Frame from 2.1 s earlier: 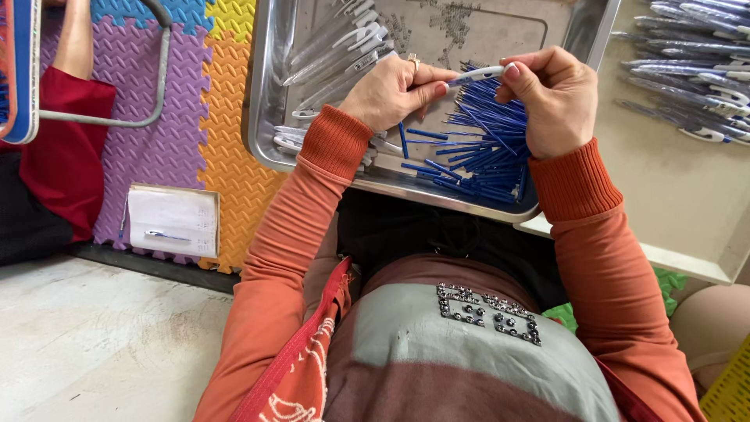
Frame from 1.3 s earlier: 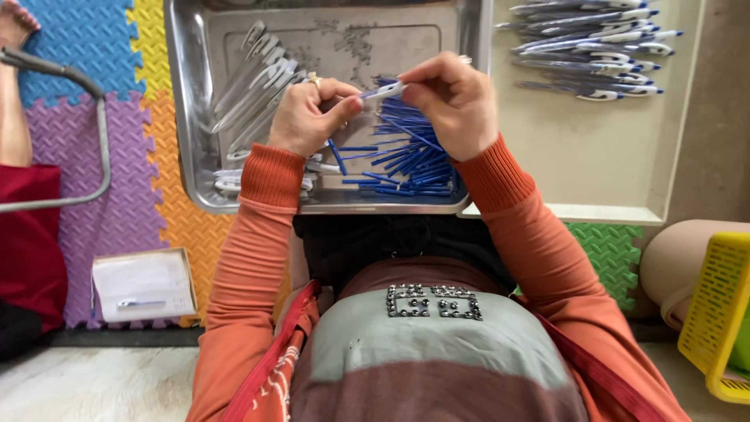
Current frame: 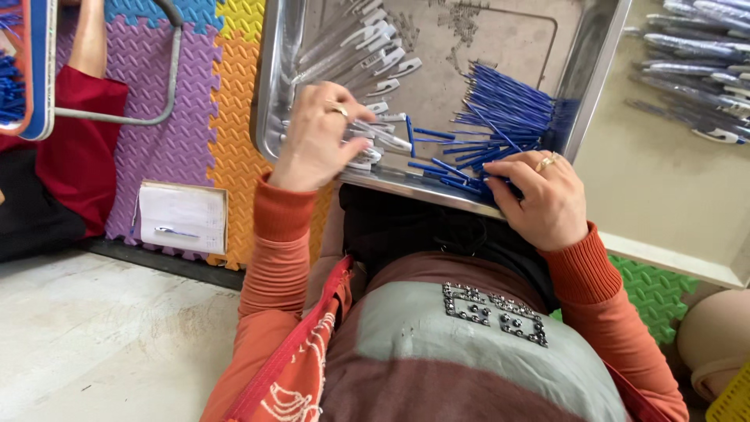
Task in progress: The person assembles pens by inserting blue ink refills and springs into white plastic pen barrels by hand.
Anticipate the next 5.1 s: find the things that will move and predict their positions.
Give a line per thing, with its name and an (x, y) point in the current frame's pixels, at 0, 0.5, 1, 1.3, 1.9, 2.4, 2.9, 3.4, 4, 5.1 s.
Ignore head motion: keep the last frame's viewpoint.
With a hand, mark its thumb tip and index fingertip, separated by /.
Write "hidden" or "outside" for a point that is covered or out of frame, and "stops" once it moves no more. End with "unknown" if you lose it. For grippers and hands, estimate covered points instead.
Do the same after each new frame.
white and clear pen barrel: (381, 136) (411, 98) (434, 42) (441, 34) (443, 41) (447, 51) (437, 30) (439, 34) (441, 35) (456, 67)
thin blue ink refill: hidden hidden hidden hidden hidden hidden hidden (470, 105) (466, 90) (480, 64)
left hand: (364, 143)/(366, 121) (415, 93)/(413, 95) (433, 44)/(433, 36) (428, 46)/(440, 29) (436, 44)/(448, 30) (439, 53)/(455, 35) (427, 35)/(443, 22) (430, 37)/(447, 23) (431, 38)/(448, 24) (453, 72)/(470, 59)
right hand: (492, 179)/(490, 169) (494, 164)/(493, 160) (496, 55)/(499, 51) (501, 40)/(505, 46) (493, 41)/(490, 38) (489, 42)/(487, 40) (487, 57)/(489, 57) (467, 112)/(483, 105) (475, 96)/(467, 80) (481, 90)/(477, 36)

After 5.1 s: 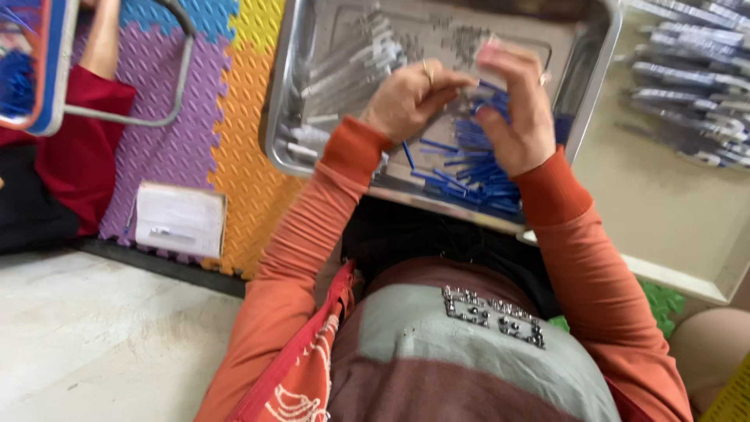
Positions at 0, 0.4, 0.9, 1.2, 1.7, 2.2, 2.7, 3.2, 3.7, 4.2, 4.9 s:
white and clear pen barrel: (461, 87) (458, 73) (454, 53) (459, 65) (461, 72) (471, 78) (467, 78) (484, 71) (486, 72) (464, 88) (705, 23)
blue plastic plunger tube: hidden (448, 132) (482, 91) (503, 71) (496, 74) (523, 73) (509, 68) (522, 63) hidden hidden hidden
left hand: (458, 92)/(474, 80) (421, 26)/(427, 44) (446, 56)/(462, 41) (450, 68)/(468, 55) (453, 74)/(470, 64) (461, 81)/(478, 69) (457, 86)/(475, 71) (458, 88)/(476, 67) (456, 87)/(473, 70) (457, 91)/(472, 81) (439, 57)/(450, 56)
right hand: (485, 109)/(483, 60) (441, 131)/(447, 130) (482, 104)/(479, 81) (509, 84)/(501, 61) (506, 83)/(496, 75) (531, 67)/(539, 56) (527, 60)/(532, 61) (524, 57)/(530, 60) (529, 55)/(526, 60) (477, 94)/(473, 79) (739, 56)/(747, 34)

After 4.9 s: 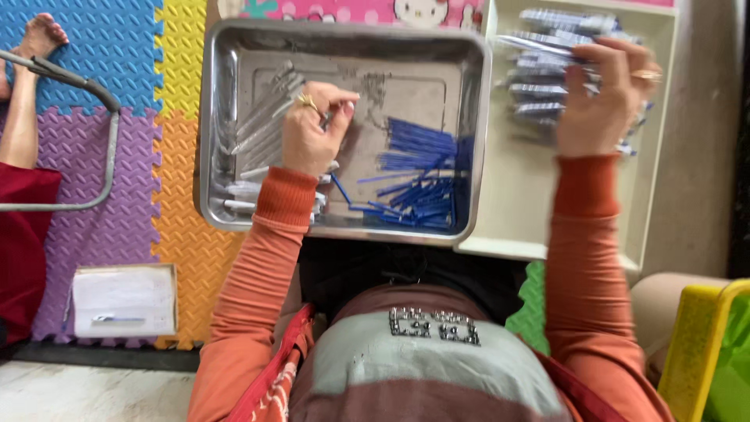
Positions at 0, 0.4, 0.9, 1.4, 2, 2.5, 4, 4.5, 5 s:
white and clear pen barrel: hidden hidden (319, 133) (310, 125) (346, 87) (344, 98) (343, 95) (343, 95) (331, 84)
thin blue ink refill: hidden hidden hidden hidden hidden hidden (422, 130) (412, 116) (390, 131)
left hand: (346, 103)/(356, 101) (320, 100)/(326, 96) (299, 155)/(285, 137) (296, 133)/(285, 130) (326, 106)/(328, 95) (328, 105)/(337, 104) (324, 103)/(335, 102) (325, 102)/(334, 101) (314, 95)/(324, 94)
right hand: (582, 69)/(580, 53) (572, 61)/(575, 39) (427, 115)/(433, 102) (372, 115)/(381, 110) (398, 87)/(388, 80) (392, 90)/(384, 87) (418, 137)/(423, 129) (424, 122)/(410, 109) (386, 136)/(388, 135)

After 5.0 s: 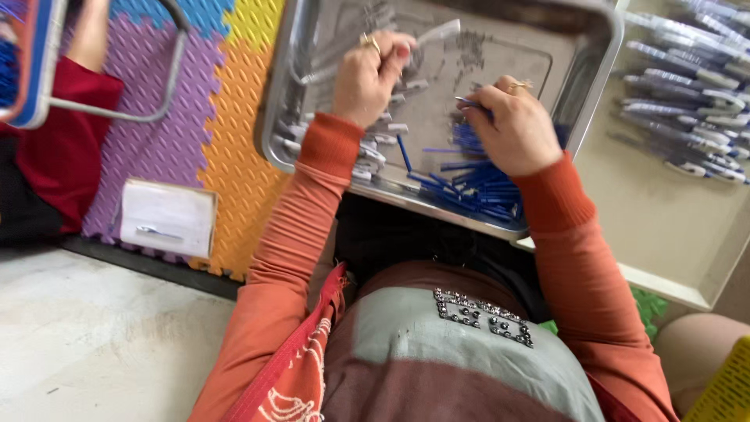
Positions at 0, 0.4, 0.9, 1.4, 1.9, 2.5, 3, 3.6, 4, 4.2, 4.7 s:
white and clear pen barrel: (427, 38) (434, 54) (436, 61) (437, 66) (441, 78) (444, 84) (443, 64) (443, 75) (448, 85) stops
thin blue ink refill: hidden hidden hidden (497, 154) (482, 79) (480, 87) hidden hidden hidden hidden hidden
left hand: (405, 47)/(413, 48) (415, 58)/(419, 59) (418, 63)/(417, 69) (419, 67)/(418, 71) (425, 74)/(427, 79) (429, 78)/(433, 82) (419, 68)/(428, 66) (426, 74)/(432, 79) (433, 81)/(437, 88) stops
right hand: (468, 108)/(469, 108) (500, 160)/(503, 143) (505, 162)/(501, 153) (500, 164)/(507, 152) (488, 84)/(486, 75) (482, 89)/(478, 75) (561, 91)/(552, 105) (507, 125)/(509, 128) (517, 75)/(527, 66) (529, 71)/(541, 64) (520, 74)/(539, 69)

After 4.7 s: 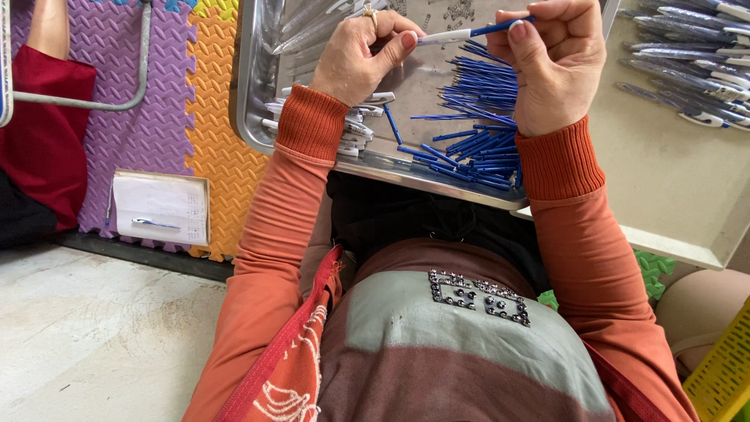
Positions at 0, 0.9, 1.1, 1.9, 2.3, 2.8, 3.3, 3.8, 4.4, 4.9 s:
white and clear pen barrel: (434, 38) (434, 43) (440, 46) (461, 30) (460, 31) (461, 33) (462, 32) (461, 35) (449, 57) outside
blue plastic plunger tube: (500, 26) (486, 29) (479, 37) (515, 18) (514, 18) (518, 16) (518, 17) (519, 17) hidden hidden
left hand: (416, 36)/(422, 45) (421, 43)/(425, 53) (426, 48)/(432, 57) (423, 45)/(430, 43) (422, 47)/(431, 42) (425, 53)/(431, 39) (425, 54)/(431, 41) (426, 54)/(430, 42) (427, 60)/(435, 48) (421, 45)/(423, 45)
right hand: (514, 22)/(536, 14) (497, 24)/(502, 17) (475, 37)/(478, 30) (513, 18)/(520, 10) (513, 19)/(519, 8) (524, 14)/(524, 11) (525, 15)/(521, 13) (521, 17)/(519, 8) (469, 56)/(470, 53) outside

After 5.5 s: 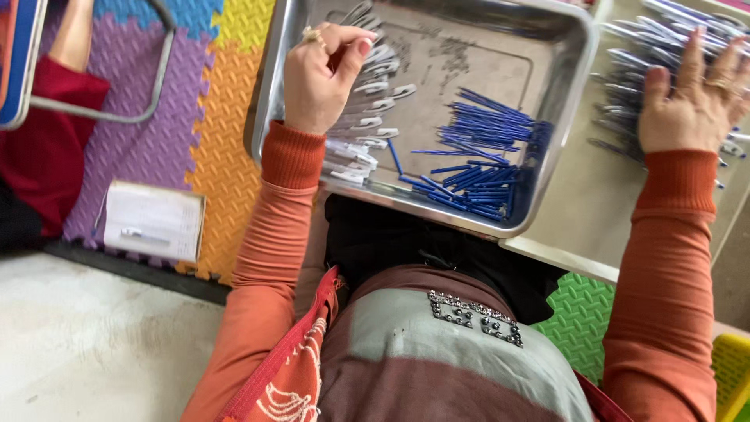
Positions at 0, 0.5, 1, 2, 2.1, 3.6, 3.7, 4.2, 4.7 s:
white and clear pen barrel: hidden hidden (394, 53) (464, 64) (468, 70) (455, 67) (455, 62) (451, 73) (454, 79)
thin blue ink refill: hidden hidden (482, 97) (511, 75) (507, 78) (500, 66) (492, 62) (510, 82) hidden
left hand: (368, 45)/(370, 48) (369, 82)/(358, 72) (382, 60)/(379, 56) (460, 87)/(452, 84) (462, 92)/(453, 89) (455, 72)/(458, 63) (453, 70)/(457, 60) (449, 77)/(455, 65) (456, 86)/(462, 75)
right hand: (659, 70)/(703, 30) (494, 78)/(495, 73) (490, 98)/(493, 98) (483, 76)/(485, 87) (483, 78)/(487, 90) (504, 74)/(498, 46) (501, 76)/(492, 49) (495, 77)/(484, 61) (521, 78)/(465, 31)

